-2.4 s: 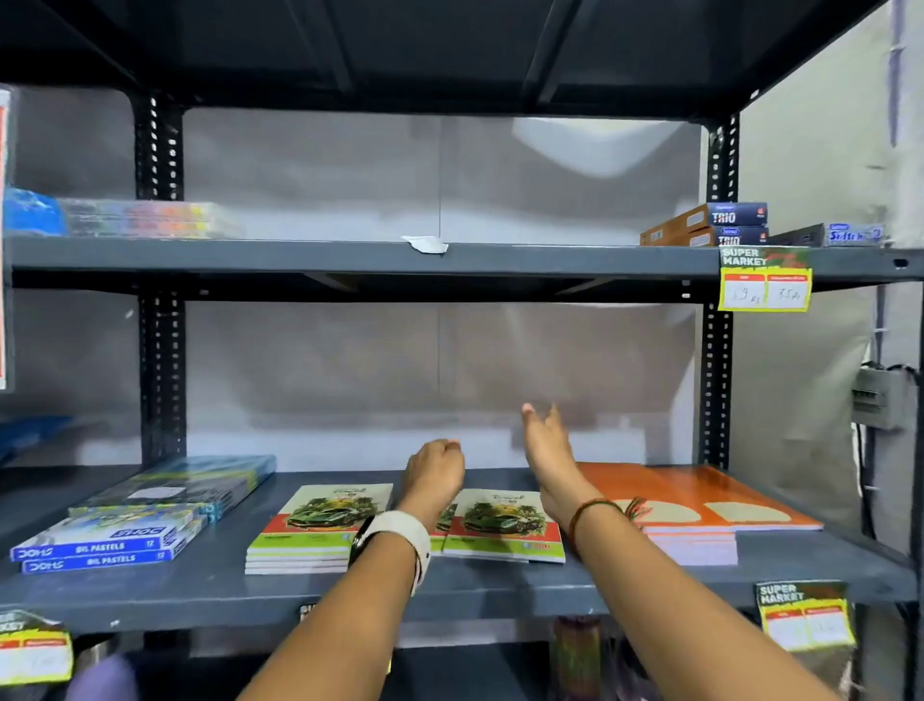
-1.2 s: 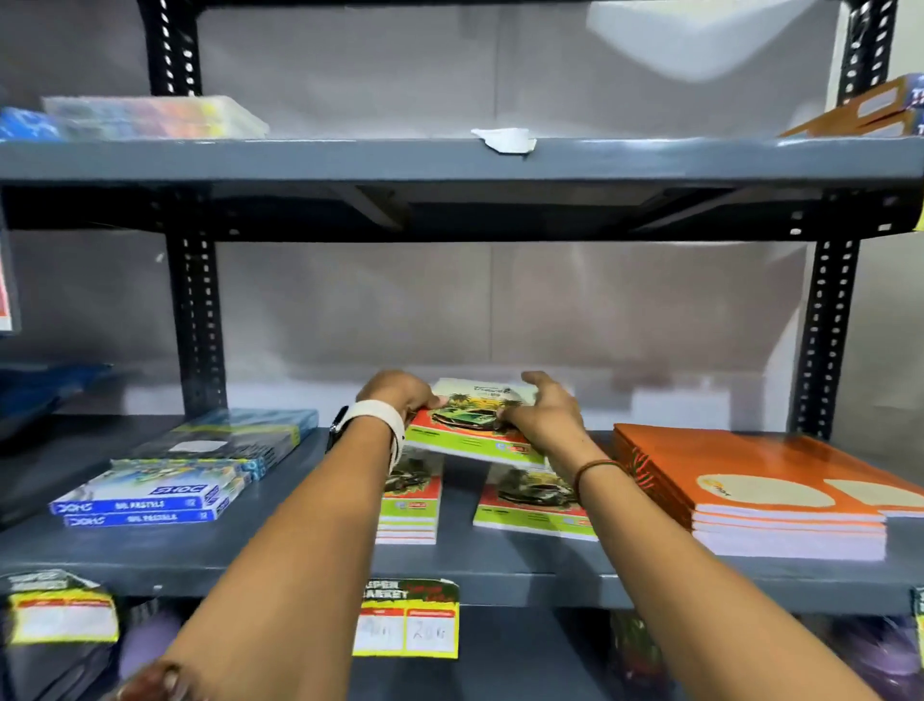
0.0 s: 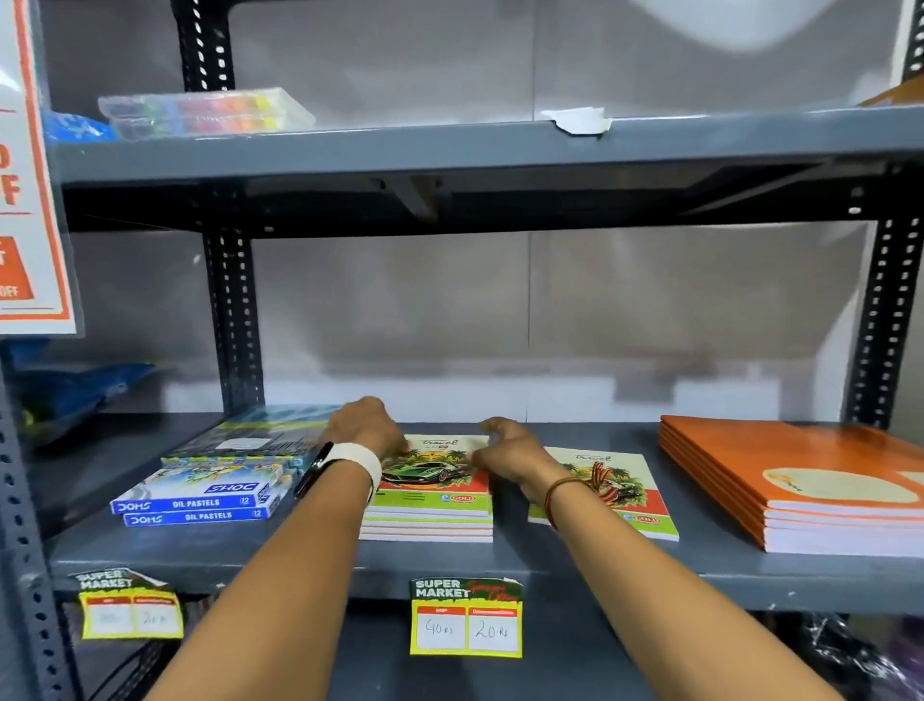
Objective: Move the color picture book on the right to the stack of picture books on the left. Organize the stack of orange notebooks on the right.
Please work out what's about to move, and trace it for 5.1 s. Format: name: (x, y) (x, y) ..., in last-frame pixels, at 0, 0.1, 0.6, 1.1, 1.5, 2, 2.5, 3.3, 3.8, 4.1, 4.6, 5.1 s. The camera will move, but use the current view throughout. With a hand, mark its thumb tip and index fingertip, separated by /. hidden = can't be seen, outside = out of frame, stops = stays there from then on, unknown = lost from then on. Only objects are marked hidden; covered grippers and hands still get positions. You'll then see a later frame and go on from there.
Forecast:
picture book with green car cover: (606, 489) (606, 489) (605, 490) (606, 475) (483, 421) (424, 463) (443, 458) stops
orange notebook: (892, 460) (892, 460) (892, 460) (892, 460) (892, 460) (892, 460) (892, 460) (905, 465) (913, 469) (908, 470) (911, 466) (914, 438)
left hand: (417, 441)/(383, 432) (454, 428)/(424, 424) (548, 455)/(537, 458) (550, 434)/(545, 439) (443, 396)/(417, 410) (395, 452)/(364, 460) (398, 368)/(394, 390) (788, 357)/(759, 372) (904, 437)/(893, 456) (916, 460)/(909, 485) (912, 471)/(902, 488) (912, 438)/(904, 449)
right hand: (470, 457)/(480, 428) (491, 446)/(503, 420) (622, 478)/(631, 462) (606, 459)/(622, 454) (510, 418)/(520, 396) (471, 454)/(477, 433) (487, 398)/(495, 401) (903, 363)/(882, 397) outside/(915, 455) (909, 467)/(923, 453) outside outside

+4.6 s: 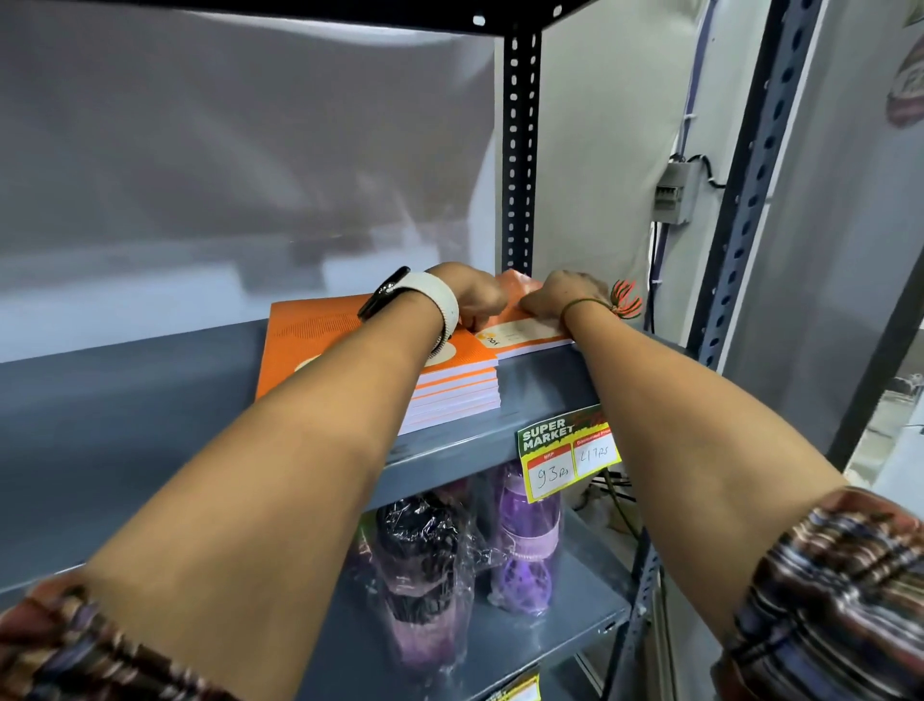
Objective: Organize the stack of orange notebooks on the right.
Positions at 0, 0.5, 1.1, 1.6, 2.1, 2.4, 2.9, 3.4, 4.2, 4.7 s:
orange notebook: (514, 314) (513, 286) (515, 180) (496, 146) (375, 291) (365, 321) (371, 329) (374, 332) (373, 336) (367, 329)
left hand: (489, 320)/(489, 339) (487, 285)/(489, 298) (445, 212)/(448, 227) (435, 173)/(443, 201) (302, 296)/(285, 303) (294, 328)/(262, 339) (295, 331)/(263, 356) (286, 319)/(293, 330) (238, 280)/(304, 308) (228, 298)/(310, 335)
right hand: (533, 297)/(552, 292) (556, 247)/(555, 239) (595, 143)/(597, 136) (585, 104)/(578, 102) (423, 250)/(447, 240) (411, 298)/(439, 280) (406, 318)/(444, 312) (413, 287)/(429, 311) (425, 254)/(398, 305) (452, 252)/(413, 314)

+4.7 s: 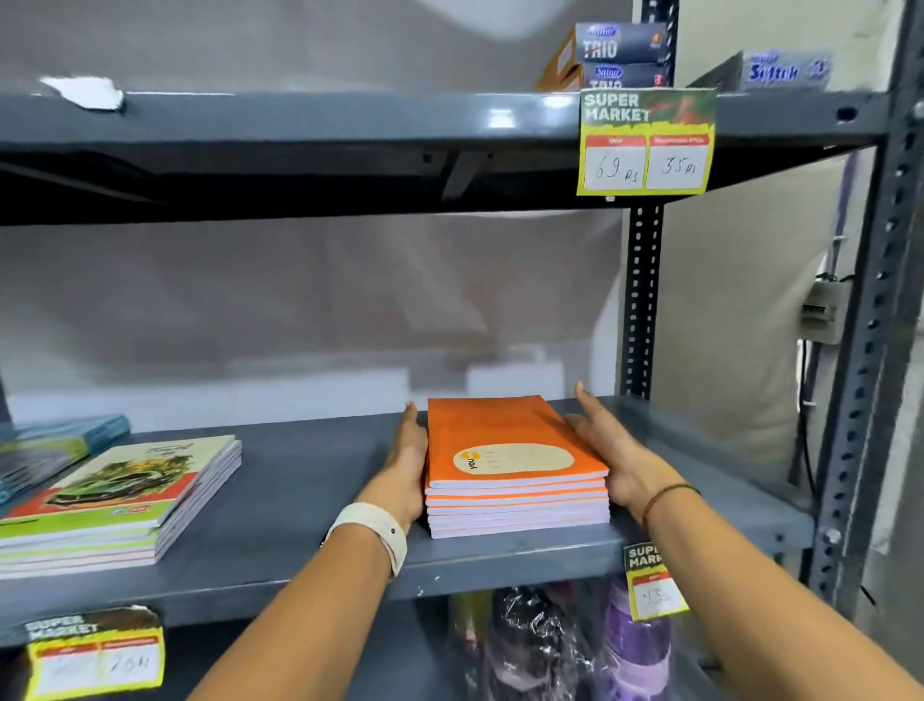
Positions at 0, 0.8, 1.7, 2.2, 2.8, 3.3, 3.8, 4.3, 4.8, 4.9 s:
left hand: (413, 405)/(462, 437) (440, 411)/(458, 437) (475, 530)/(461, 492) (478, 497)/(459, 474) (474, 488)/(445, 450) (470, 485)/(460, 453) (458, 468)/(436, 437) (460, 473)/(447, 446) (446, 445)/(431, 439) (420, 419)/(416, 432)
right hand: (575, 385)/(540, 430) (568, 403)/(541, 430) (569, 526)/(561, 479) (553, 498)/(554, 475) (548, 485)/(548, 458) (553, 477)/(553, 446) (553, 469)/(566, 430) (552, 472)/(571, 432) (547, 443)/(578, 433) (548, 426)/(585, 416)

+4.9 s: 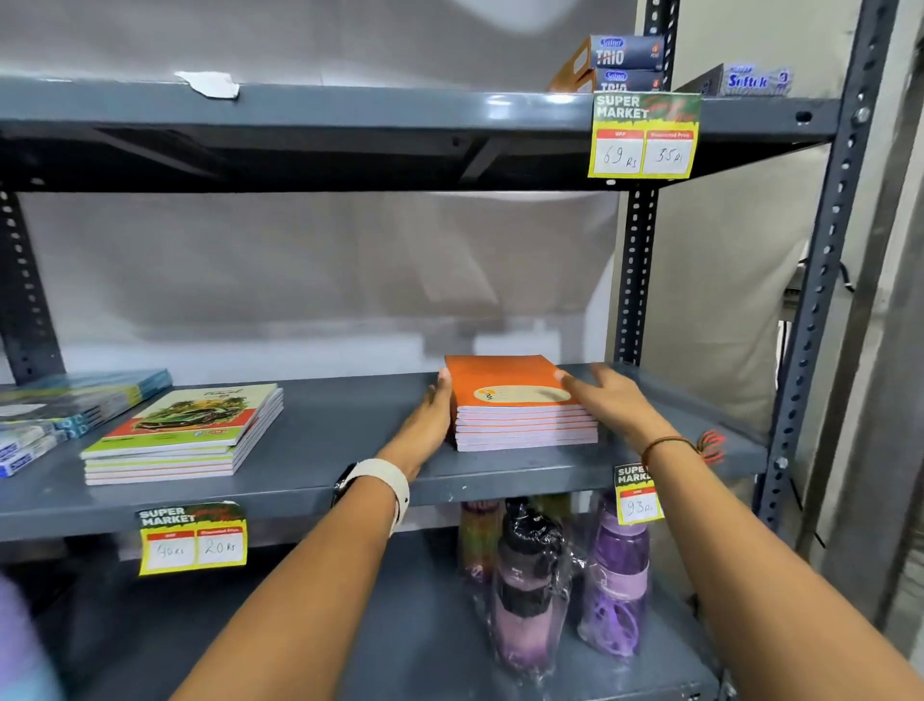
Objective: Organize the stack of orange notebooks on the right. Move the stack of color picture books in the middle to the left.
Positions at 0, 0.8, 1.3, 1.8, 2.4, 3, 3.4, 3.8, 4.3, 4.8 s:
picture book with green car cover: (191, 415) (191, 415) (188, 415) (196, 416) (164, 418) (161, 415) stops
stack of picture books: (191, 432) (191, 432) (186, 432) (194, 433) (162, 434) (162, 432) stops
left hand: (452, 360)/(442, 378) (137, 318)/(150, 333) (125, 367)/(178, 393) (126, 368)/(165, 400) (106, 370)/(167, 403) (132, 491)/(160, 441) (137, 485)/(163, 440) (125, 453)/(163, 430) (121, 443)/(166, 425) (118, 445)/(164, 426)
right hand: (555, 370)/(585, 367) (264, 330)/(286, 346) (250, 352)/(254, 394) (254, 350)/(265, 394) (204, 353)/(231, 385) (190, 483)/(212, 439) (185, 475)/(205, 428) (178, 451)/(199, 426) (184, 439)/(206, 421) (186, 444)/(212, 421)

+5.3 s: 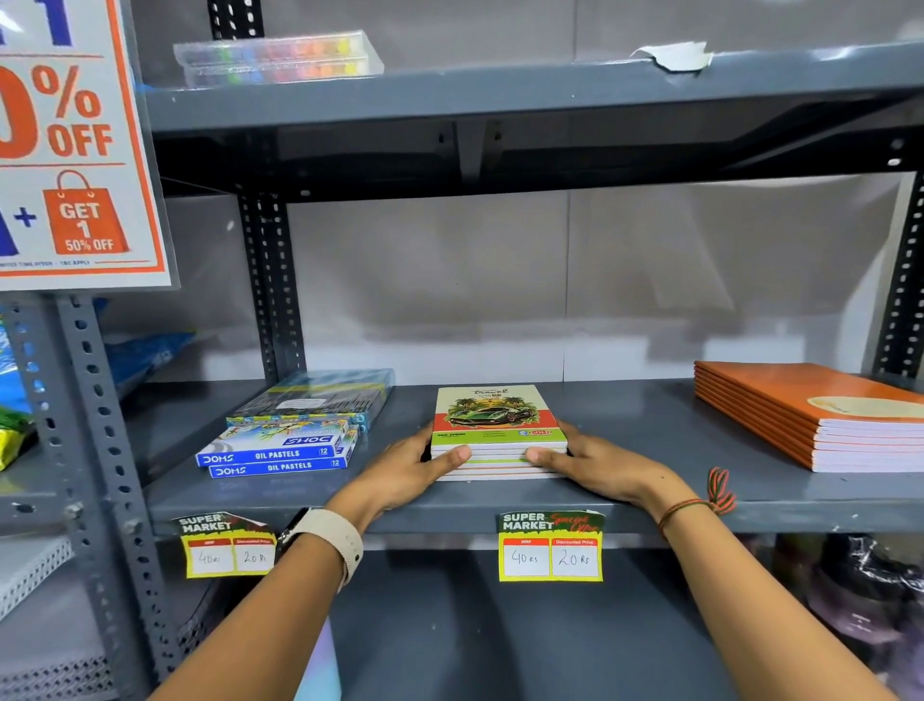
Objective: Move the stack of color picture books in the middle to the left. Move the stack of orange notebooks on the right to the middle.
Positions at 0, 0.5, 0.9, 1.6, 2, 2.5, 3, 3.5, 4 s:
picture book with green car cover: (494, 415) (494, 413) (495, 412) (493, 411) (493, 409) (557, 406) (614, 404) stops
stack of picture books: (495, 432) (495, 430) (496, 429) (496, 430) (495, 425) (563, 422) (622, 420) stops
left hand: (476, 455)/(467, 431) (485, 468)/(466, 434) (484, 469)/(466, 436) (423, 365)/(426, 403) (427, 360)/(471, 394) (485, 354)/(531, 391) (537, 354)/(579, 393) (586, 298)/(554, 322) (740, 346)/(763, 373)
right hand: (525, 454)/(520, 423) (523, 470)/(521, 424) (524, 471)/(520, 425) (539, 369)/(525, 396) (534, 357)/(530, 384) (590, 358)/(587, 385) (637, 359)/(632, 385) (711, 298)/(694, 313) (867, 289)/(844, 311)

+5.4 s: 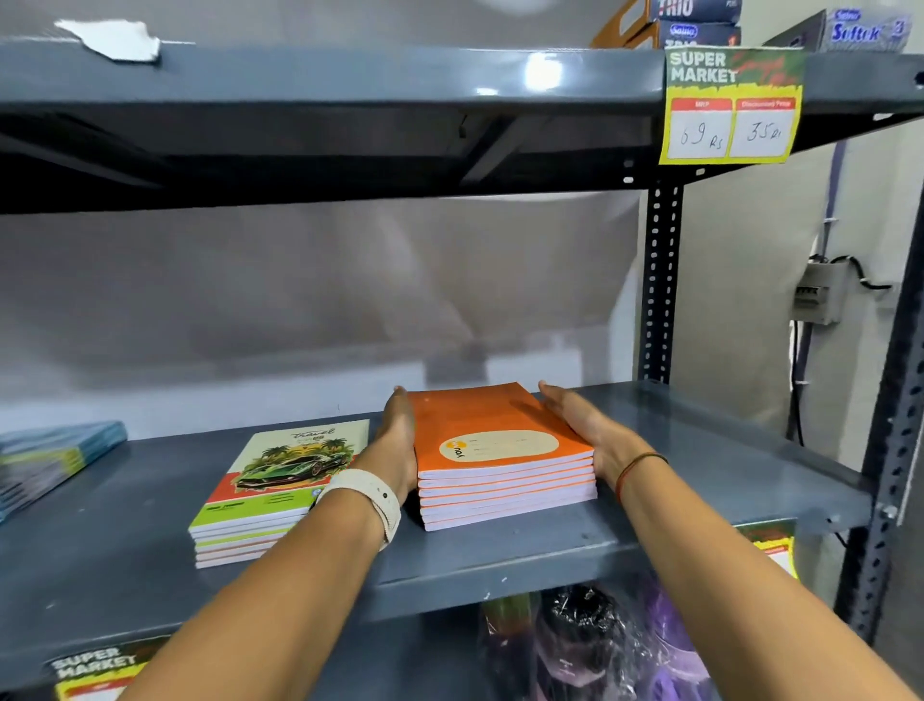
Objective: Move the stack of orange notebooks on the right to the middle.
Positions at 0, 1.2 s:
orange notebook: (491, 426) (470, 434)
stack of orange notebooks: (497, 455) (476, 461)
left hand: (404, 386)/(441, 413) (426, 434)/(419, 428)
right hand: (536, 388)/(524, 420) (509, 419)/(509, 417)

